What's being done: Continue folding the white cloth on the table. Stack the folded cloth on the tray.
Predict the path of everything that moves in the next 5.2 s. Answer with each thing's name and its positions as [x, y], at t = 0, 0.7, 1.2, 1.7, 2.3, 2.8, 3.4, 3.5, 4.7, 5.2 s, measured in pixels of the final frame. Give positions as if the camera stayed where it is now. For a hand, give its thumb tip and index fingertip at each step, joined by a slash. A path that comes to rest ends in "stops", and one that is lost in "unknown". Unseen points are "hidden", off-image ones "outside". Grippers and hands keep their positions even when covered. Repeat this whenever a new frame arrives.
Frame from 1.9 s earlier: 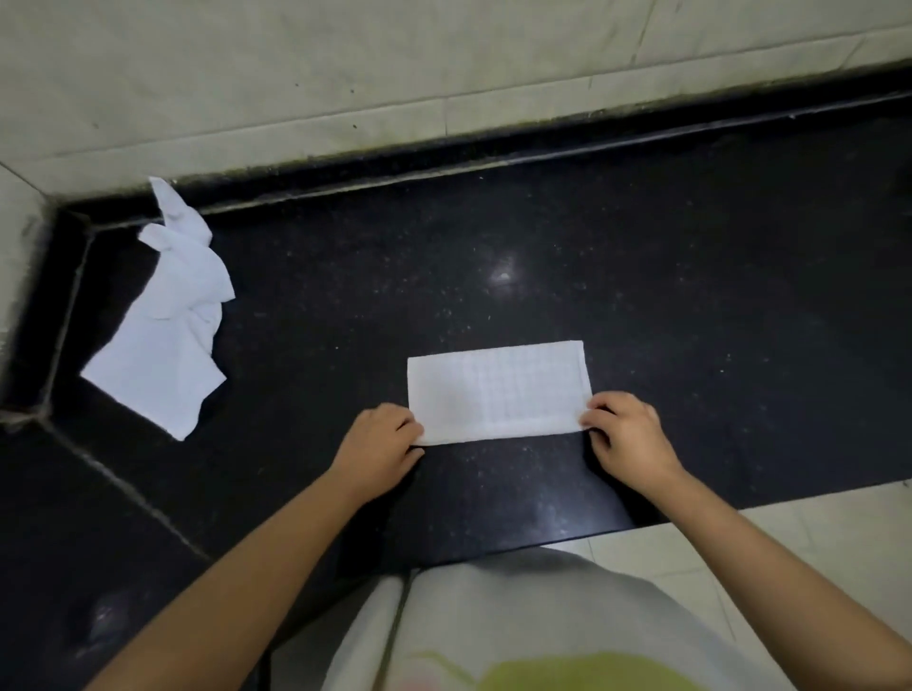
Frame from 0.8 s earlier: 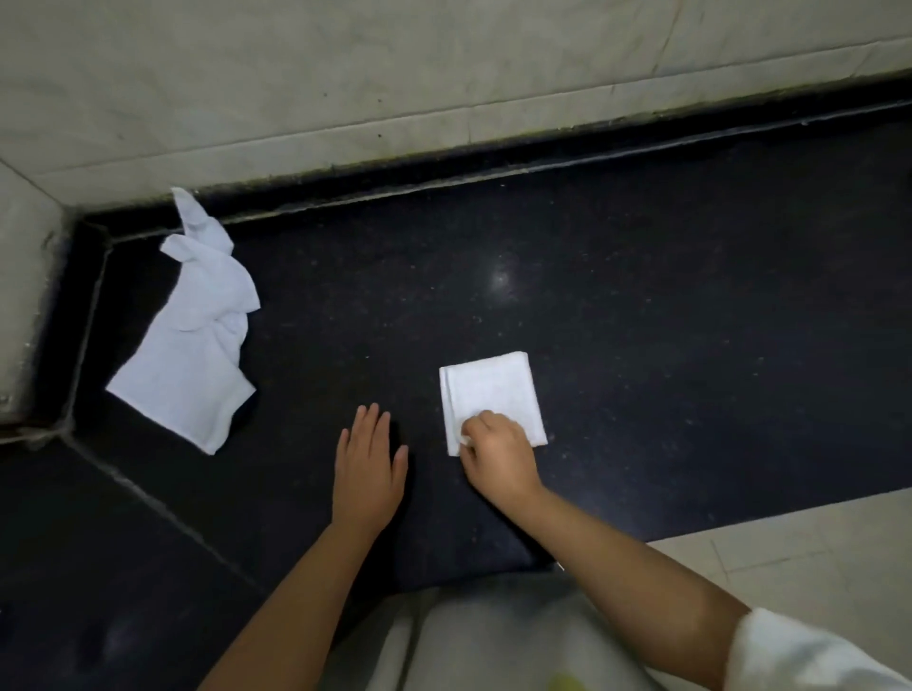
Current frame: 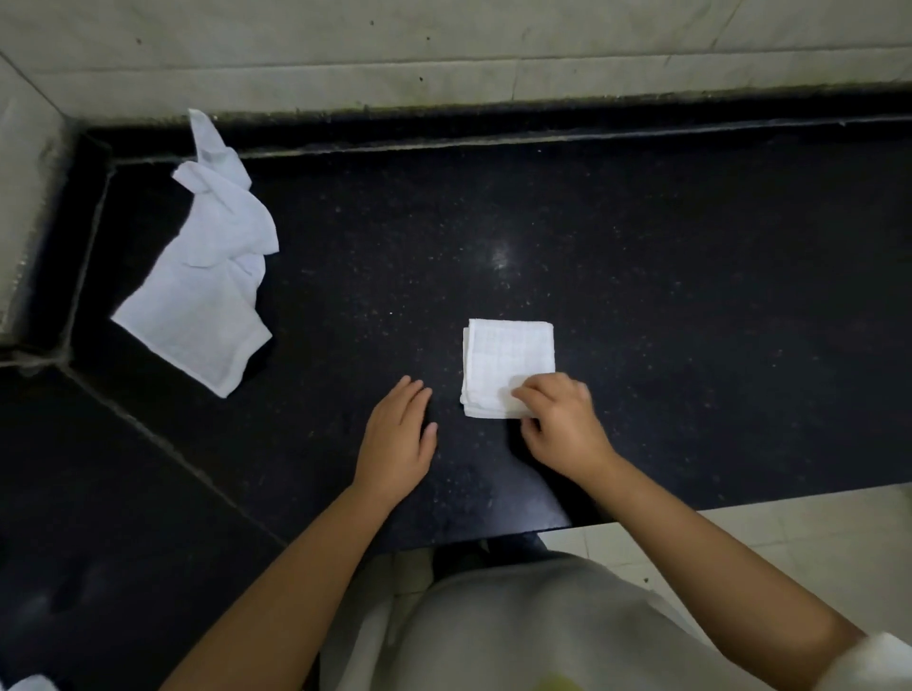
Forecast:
white cloth: [507, 368] [731, 411] outside outside outside outside outside outside hidden hidden
left hand: [433, 423]/[423, 403] [634, 405]/[625, 398] outside outside outside outside outside outside unknown
right hand: [533, 430]/[521, 405] [726, 419]/[693, 401] outside outside outside outside outside outside outside outside

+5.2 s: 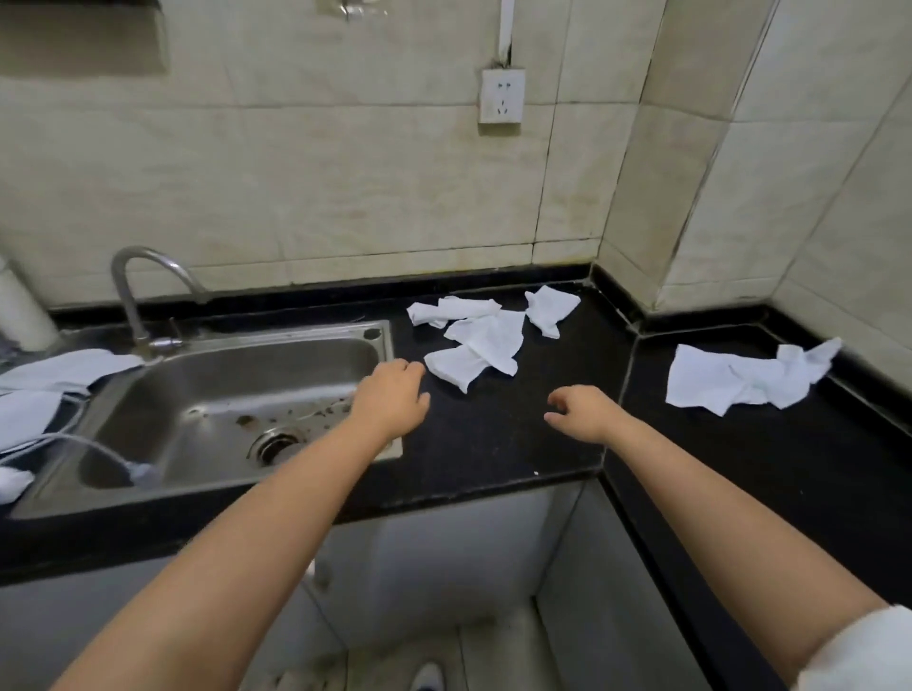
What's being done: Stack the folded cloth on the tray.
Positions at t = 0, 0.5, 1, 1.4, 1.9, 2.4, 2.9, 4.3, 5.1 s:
white cloth: [455, 366] [455, 366] [483, 360] [590, 340] outside [843, 654] [843, 667] [868, 661] [868, 665]
left hand: [425, 390]/[416, 371] [432, 366]/[429, 358] [483, 357]/[481, 338] [566, 291]/[567, 305] [781, 444]/[767, 452] [764, 552]/[755, 559] [813, 551]/[805, 554] [812, 582]/[832, 553] [809, 588]/[826, 555]
right hand: [543, 412]/[549, 402] [495, 370]/[507, 364] [506, 343]/[517, 357] [654, 316]/[653, 324] outside outside outside outside outside

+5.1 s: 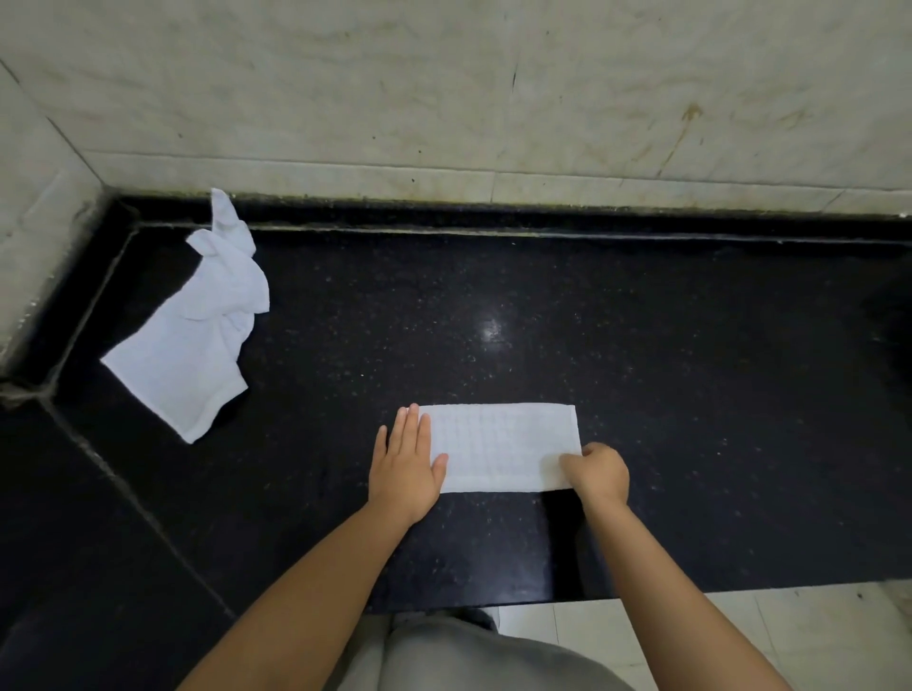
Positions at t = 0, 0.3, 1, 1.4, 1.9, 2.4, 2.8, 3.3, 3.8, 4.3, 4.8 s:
white cloth: [497, 447] [483, 447] [426, 446] [436, 437] [440, 442] [467, 449] [761, 548] outside outside outside outside
left hand: [440, 445]/[419, 404] [427, 439]/[406, 400] [323, 498]/[316, 473] [320, 498]/[289, 458] [331, 501]/[311, 458] [445, 535]/[445, 499] [711, 570]/[681, 563] outside outside outside outside
right hand: [572, 465]/[574, 467] [555, 437]/[556, 442] [448, 431]/[442, 444] [407, 462]/[411, 456] [477, 510]/[463, 479] [509, 480]/[497, 463] [796, 555]/[788, 551] outside outside outside outside

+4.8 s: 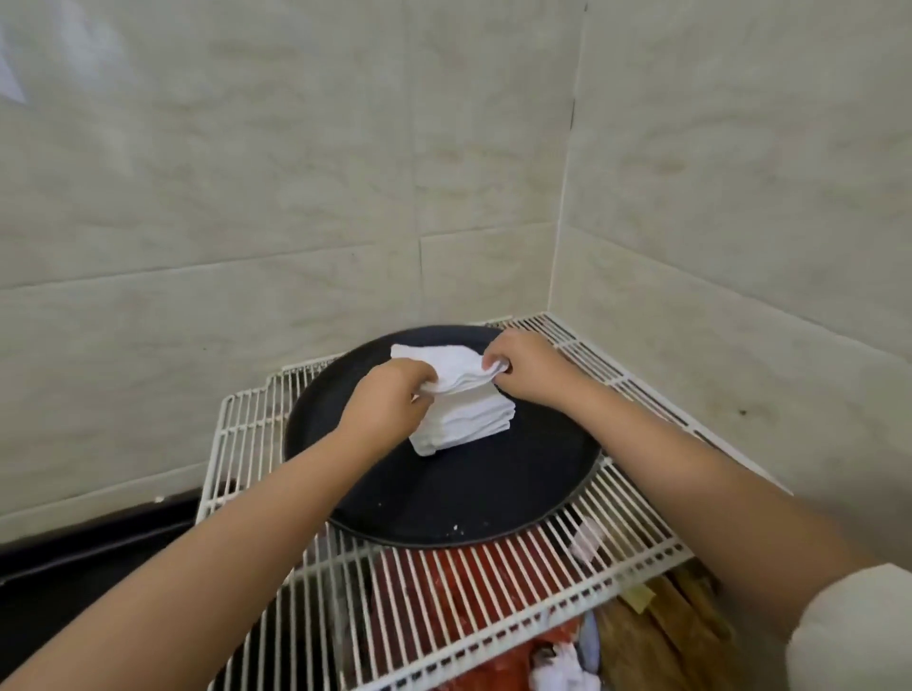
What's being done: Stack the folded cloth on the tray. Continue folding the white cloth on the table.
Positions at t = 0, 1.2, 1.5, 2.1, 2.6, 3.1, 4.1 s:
white cloth: [449, 366] [263, 570] hidden hidden hidden hidden hidden
right hand: [503, 370]/[486, 365] outside unknown

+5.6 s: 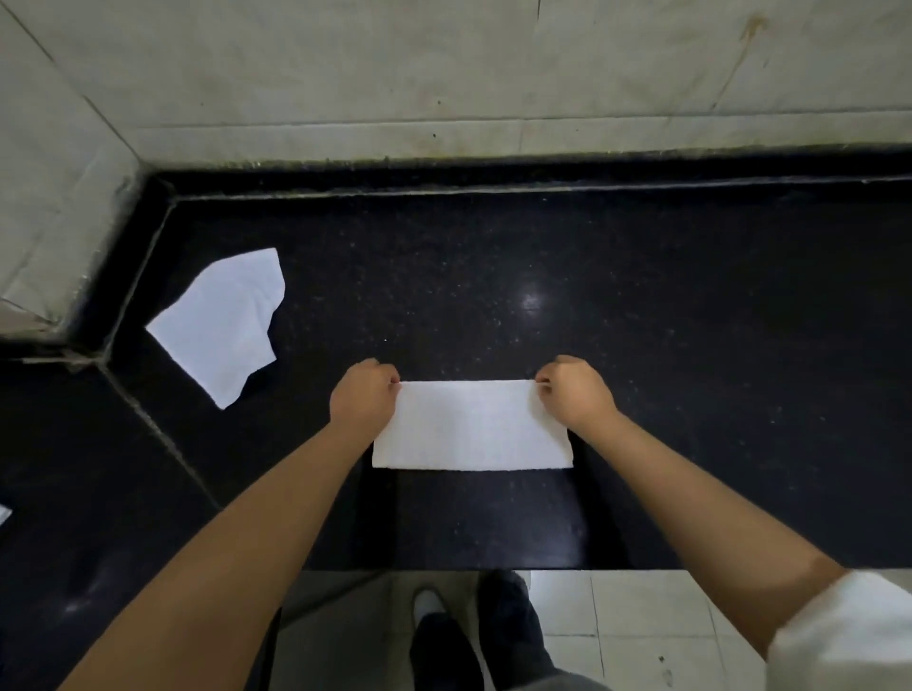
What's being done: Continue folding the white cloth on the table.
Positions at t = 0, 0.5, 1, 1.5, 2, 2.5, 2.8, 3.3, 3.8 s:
white cloth: [472, 425] [473, 424] [465, 452] [484, 337] [490, 418] [483, 424] [430, 406] [438, 414] [438, 421]
left hand: [391, 375]/[392, 374] [384, 391]/[384, 390] [404, 407]/[427, 380] [372, 357]/[368, 360] [408, 424]/[391, 382] [412, 439]/[395, 399] [389, 438]/[364, 397] [340, 479]/[315, 443] [366, 469]/[353, 421]
right hand: [553, 382]/[541, 384] [557, 376]/[542, 374] [542, 436]/[534, 440] [601, 344]/[591, 346] [572, 434]/[599, 423] [566, 441]/[568, 449] [442, 416]/[435, 415] [426, 458]/[418, 455] [492, 472]/[468, 437]

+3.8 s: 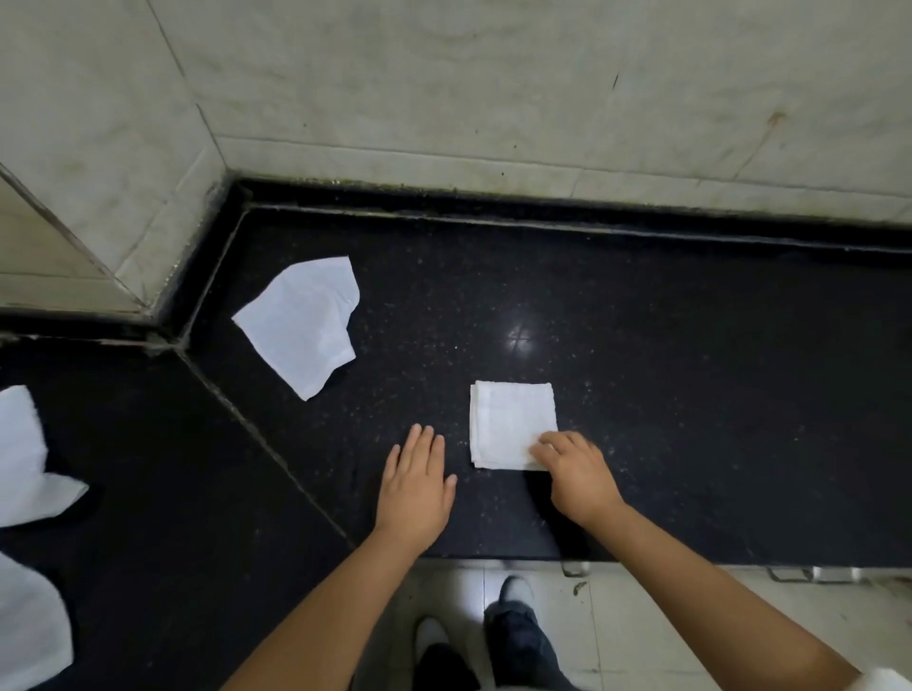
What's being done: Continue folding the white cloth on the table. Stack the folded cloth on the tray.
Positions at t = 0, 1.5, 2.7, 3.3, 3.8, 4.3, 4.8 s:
white cloth: [512, 425] outside outside outside hidden hidden hidden
left hand: [451, 463]/[436, 420] outside outside outside outside outside [329, 470]/[286, 447]
right hand: [562, 474]/[535, 442] outside outside outside outside outside/[865, 463] [434, 372]/[418, 358]

